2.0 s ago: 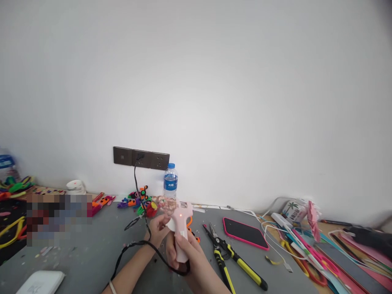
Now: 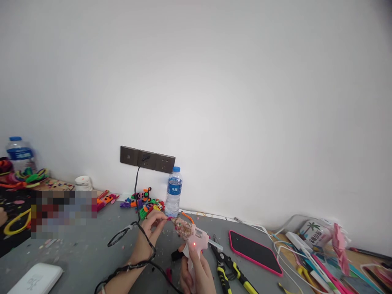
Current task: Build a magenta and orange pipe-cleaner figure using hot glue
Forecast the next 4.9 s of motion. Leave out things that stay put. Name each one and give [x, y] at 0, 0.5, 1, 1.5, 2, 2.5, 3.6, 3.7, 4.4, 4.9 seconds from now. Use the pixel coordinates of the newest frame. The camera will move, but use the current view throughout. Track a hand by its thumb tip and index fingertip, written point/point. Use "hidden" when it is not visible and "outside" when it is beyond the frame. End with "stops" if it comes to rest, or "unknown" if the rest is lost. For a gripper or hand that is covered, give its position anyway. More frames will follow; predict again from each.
pink hot glue gun: [195, 240] [194, 240] [195, 239] [198, 237] [192, 244] [82, 225] [90, 243] stops
short magenta pipe-cleaner piece: [171, 219] [172, 219] [172, 219] [170, 218] hidden hidden [170, 219] [170, 219] [173, 222] [178, 229]
tiny black bead: hidden hidden hidden hidden hidden hidden [151, 269] [151, 269] [177, 244] [192, 229]
left hand: [164, 218]/[167, 222] [164, 218]/[168, 221] [164, 218]/[167, 222] [165, 218]/[167, 221] [173, 230]/[172, 229] unknown
right hand: [192, 243]/[177, 250] [193, 243]/[178, 252] [192, 244]/[180, 251] [194, 244]/[184, 243] [190, 268]/[178, 264] [97, 251]/[103, 223] [166, 255]/[163, 258] [166, 256]/[162, 257] [157, 265]/[156, 267] [193, 225]/[192, 233]

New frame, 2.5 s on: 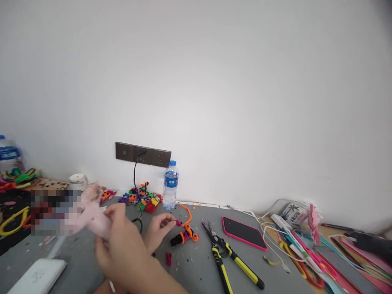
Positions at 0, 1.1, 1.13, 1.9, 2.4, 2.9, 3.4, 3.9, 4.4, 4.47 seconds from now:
pink hot glue gun: [88, 216] [97, 232] [97, 232] [97, 232] [97, 232] hidden hidden hidden hidden hidden
short magenta pipe-cleaner piece: hidden [169, 209] [169, 209] [171, 212] [177, 218] [180, 224] [175, 217] stops
tiny black bead: hidden [153, 255] [153, 255] [176, 231] [190, 216] [183, 223] hidden hidden hidden hidden
right hand: [102, 241]/[106, 215] [167, 242]/[164, 244] [166, 242]/[163, 244] [158, 251]/[157, 253] [190, 213]/[189, 220] [185, 219]/[185, 225] [187, 220]/[185, 223] [180, 222]/[180, 223] [184, 222]/[180, 225] [184, 222]/[181, 225]

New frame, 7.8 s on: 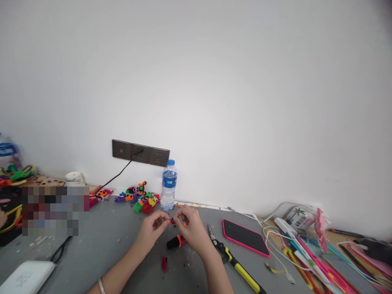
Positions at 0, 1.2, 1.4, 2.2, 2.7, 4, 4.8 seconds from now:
orange, magenta and black pipe-cleaner figure: [179, 241] [179, 241] [182, 239] [181, 237] [179, 232] [188, 215] [183, 211]
short magenta pipe-cleaner piece: [173, 221] [166, 233] [166, 234] hidden hidden [166, 236] [166, 236]
left hand: [170, 219]/[169, 223] [165, 228]/[164, 232] [163, 228]/[164, 232] [172, 247]/[169, 243] [175, 242]/[171, 239] [169, 221]/[167, 236] [168, 221]/[169, 226]
right hand: [177, 218]/[175, 222] [190, 223]/[193, 232] [193, 240]/[184, 231] [193, 241]/[190, 235] [186, 225]/[188, 223] [193, 204]/[191, 205] [186, 203]/[190, 208]

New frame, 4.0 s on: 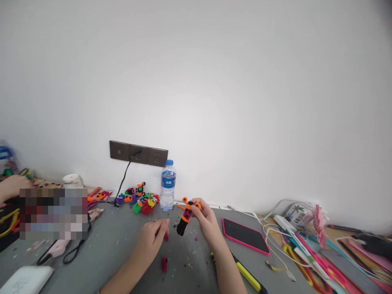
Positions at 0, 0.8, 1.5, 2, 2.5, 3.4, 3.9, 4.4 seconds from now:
orange, magenta and black pipe-cleaner figure: [187, 215] [182, 211] [183, 214] [181, 212] [186, 210] [179, 214] [167, 204] [168, 209]
left hand: [169, 221]/[167, 236] [168, 221]/[169, 226] [170, 224]/[170, 227] [169, 222]/[169, 227] [159, 210]/[161, 215] [177, 227]/[179, 220] [169, 216]/[168, 211] [172, 225]/[170, 222]
right hand: [192, 204]/[190, 205] [185, 203]/[189, 207] [188, 202]/[191, 207] [185, 203]/[187, 209] [195, 200]/[194, 204] [185, 204]/[180, 204] [188, 203]/[188, 198] [105, 249]/[88, 233]

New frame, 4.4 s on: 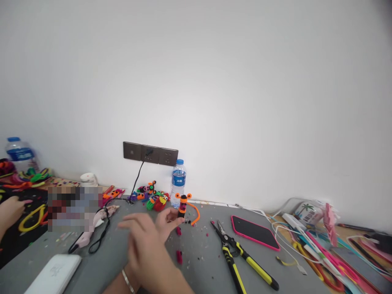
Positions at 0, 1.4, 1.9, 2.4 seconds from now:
pink hot glue gun: [91, 228] hidden [134, 196] [199, 219]
orange, magenta and black pipe-cleaner figure: [183, 206] [182, 205] [180, 199] [174, 196]
left hand: [186, 220]/[183, 218] [182, 214]/[179, 209] [175, 208]/[178, 208] [175, 205]/[172, 204]

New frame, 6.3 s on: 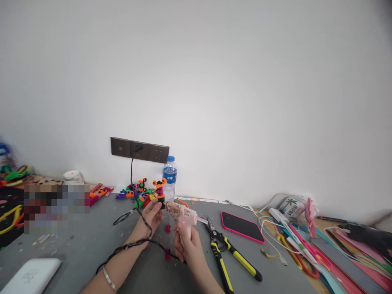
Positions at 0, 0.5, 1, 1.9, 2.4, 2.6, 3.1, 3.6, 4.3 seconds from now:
pink hot glue gun: [184, 220] [195, 217] [104, 240] [82, 245] stops
orange, magenta and black pipe-cleaner figure: [160, 192] [159, 192] [159, 193] [165, 195] [167, 198] [169, 199] [170, 198] [181, 211] [182, 213]
longer magenta pipe-cleaner piece: [168, 255] [168, 255] [168, 255] [168, 255] [168, 255] [166, 254] [174, 240] [189, 222] [187, 224]
left hand: [163, 202]/[159, 200] [161, 201]/[157, 200] [159, 201]/[160, 200] [165, 204]/[164, 207] [166, 206]/[165, 209] [168, 207]/[167, 210] [169, 208]/[169, 209] [180, 220]/[179, 218] [183, 225]/[182, 220]
right hand: [179, 223]/[177, 235] [192, 221]/[183, 226] [87, 288]/[116, 221] [97, 277]/[95, 233] [172, 263]/[168, 249] [171, 262]/[166, 253] [180, 247]/[173, 239] [192, 228]/[189, 219] [190, 229]/[186, 221]

